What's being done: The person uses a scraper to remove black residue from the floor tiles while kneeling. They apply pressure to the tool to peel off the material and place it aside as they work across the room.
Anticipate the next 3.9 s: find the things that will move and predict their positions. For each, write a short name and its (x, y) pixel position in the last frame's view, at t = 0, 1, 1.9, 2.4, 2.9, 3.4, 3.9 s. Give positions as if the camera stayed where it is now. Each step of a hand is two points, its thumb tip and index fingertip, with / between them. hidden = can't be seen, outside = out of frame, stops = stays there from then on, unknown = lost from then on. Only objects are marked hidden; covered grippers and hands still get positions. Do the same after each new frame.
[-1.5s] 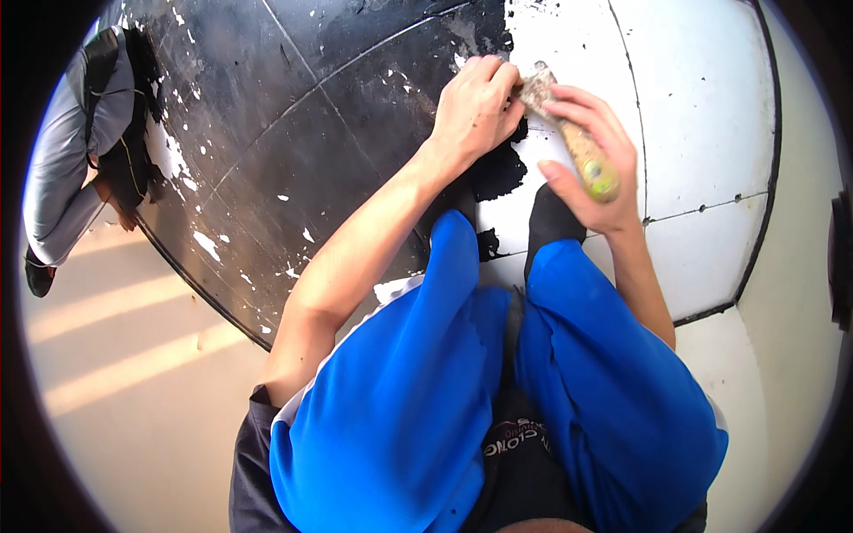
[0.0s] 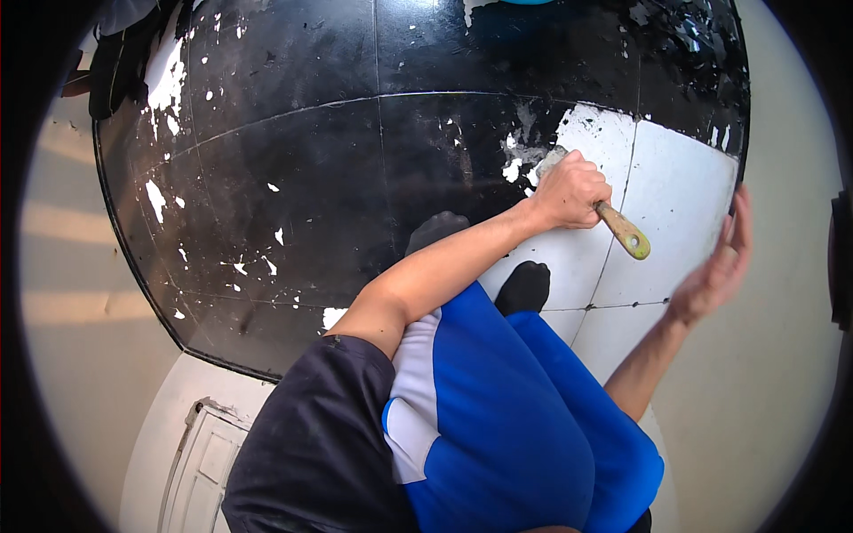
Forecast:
metal scraper with yellow-green handle: (597, 205) (605, 210) (584, 213) (570, 228) (547, 217) (574, 214) (586, 240)
left hand: (596, 203)/(597, 204) (600, 202)/(594, 202) (581, 219)/(574, 211) (564, 232)/(558, 220) (535, 228)/(536, 213) (560, 216)/(558, 202) (578, 247)/(590, 241)
right hand: (721, 244)/(740, 195) (767, 288)/(780, 229) (610, 241)/(612, 273) (571, 266)/(580, 282) (528, 243)/(545, 277) (564, 256)/(576, 244) (576, 238)/(588, 198)

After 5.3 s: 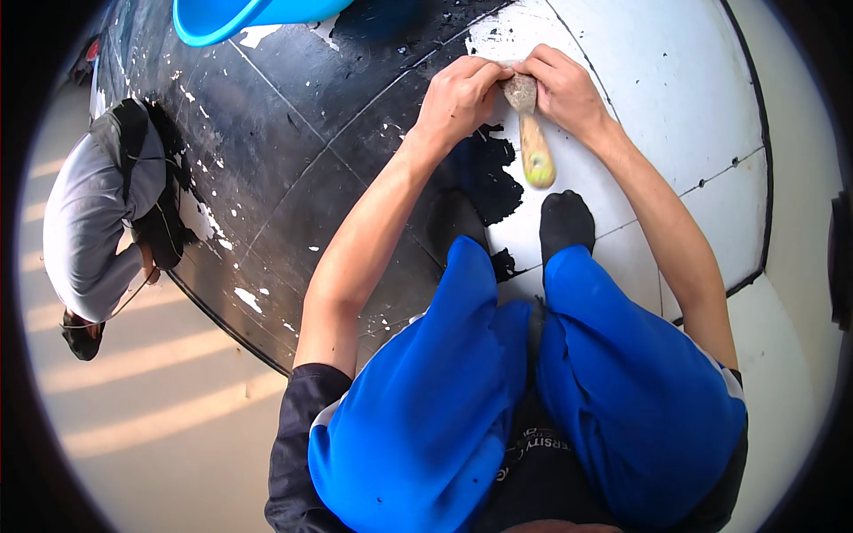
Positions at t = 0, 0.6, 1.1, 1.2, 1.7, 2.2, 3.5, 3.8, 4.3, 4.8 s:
metal scraper with yellow-green handle: (526, 120) (518, 47) (479, 57) (479, 59) (478, 70) hidden hidden hidden hidden hidden
left hand: (494, 81)/(508, 73) (487, 66)/(493, 59) (468, 66)/(466, 61) (467, 50)/(475, 38) (462, 58)/(474, 48) (460, 43)/(475, 30) (469, 63)/(484, 53) (479, 68)/(494, 60) (469, 58)/(483, 50) (452, 60)/(464, 51)
right hand: (530, 76)/(518, 68) (530, 68)/(509, 56) (499, 63)/(486, 58) (492, 51)/(482, 43) (486, 64)/(479, 54) (485, 51)/(475, 37) (494, 70)/(485, 58) (501, 69)/(490, 57) (489, 63)/(483, 56) (481, 62)/(475, 51)

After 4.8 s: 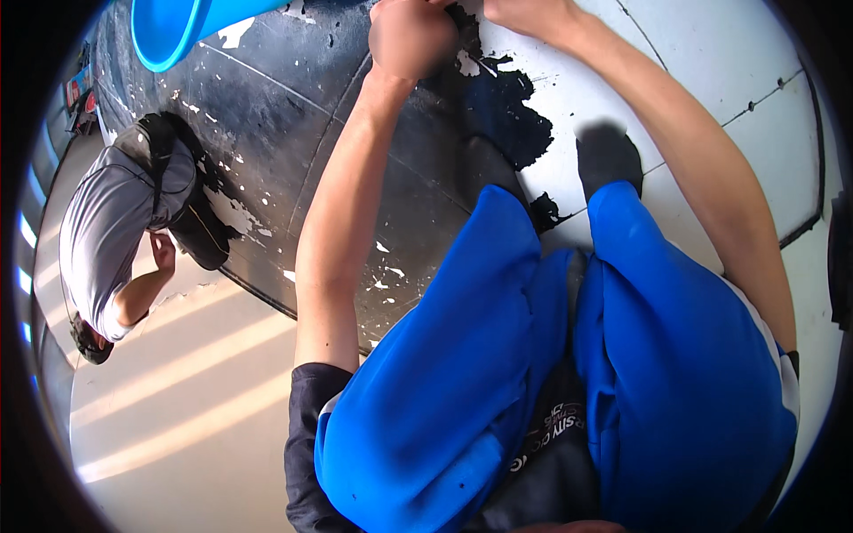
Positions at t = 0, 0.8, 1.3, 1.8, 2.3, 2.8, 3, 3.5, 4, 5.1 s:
metal scraper with yellow-green handle: hidden (578, 41) (608, 30) (547, 25) (561, 22) (524, 33) (561, 20) (534, 28) (545, 31) (549, 14)
left hand: (433, 1)/outside (536, 54)/(525, 30) (603, 21)/(595, 8) (532, 48)/outside (346, 221)/(325, 224) (360, 230)/(344, 231) stops
right hand: outside (592, 72)/(575, 32) (620, 81)/(624, 44) (559, 37)/(547, 11) (593, 38)/(574, 15) (557, 41)/(545, 23) (593, 37)/(575, 13) (563, 39)/(549, 19) (578, 44)/(561, 22) (586, 25)/(564, 8)

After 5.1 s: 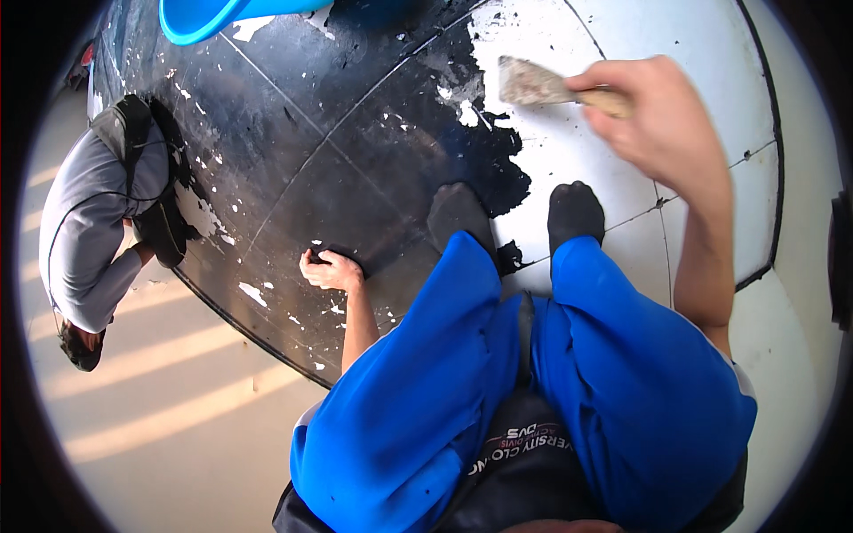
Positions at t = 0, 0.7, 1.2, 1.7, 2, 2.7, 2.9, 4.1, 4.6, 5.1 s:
metal scraper with yellow-green handle: (566, 89) (570, 70) (536, 95) (564, 105) (561, 108) (564, 118) (544, 115) (528, 105) (546, 114) (542, 113)
right hand: (596, 107)/(579, 86) (594, 88)/(581, 65) (574, 109)/(567, 93) (585, 120)/(570, 99) (587, 128)/(572, 108) (578, 141)/(566, 118) (568, 136)/(557, 116) (554, 125)/(548, 113) (568, 136)/(566, 123) (568, 131)/(558, 114)

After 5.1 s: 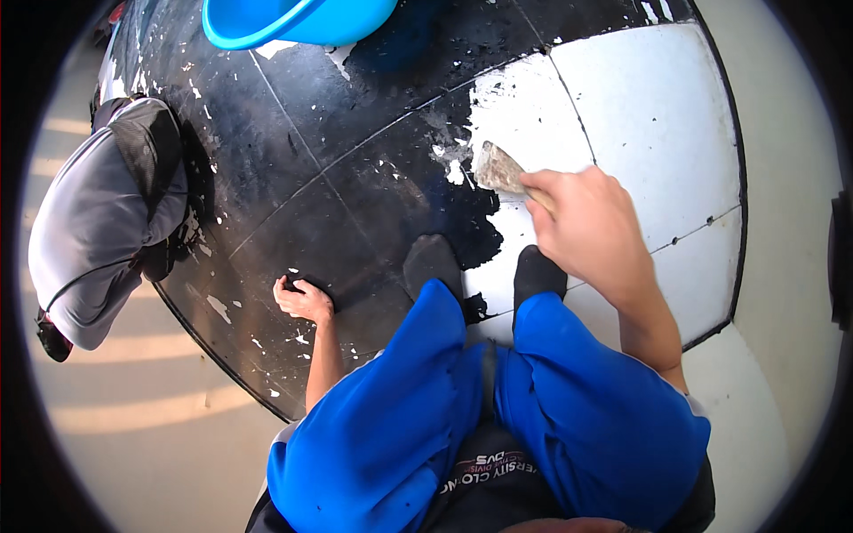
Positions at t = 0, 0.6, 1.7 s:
metal scraper with yellow-green handle: (521, 181) (514, 183) (529, 157)
right hand: (542, 199)/(535, 183) (536, 205)/(529, 187) (552, 180)/(543, 156)

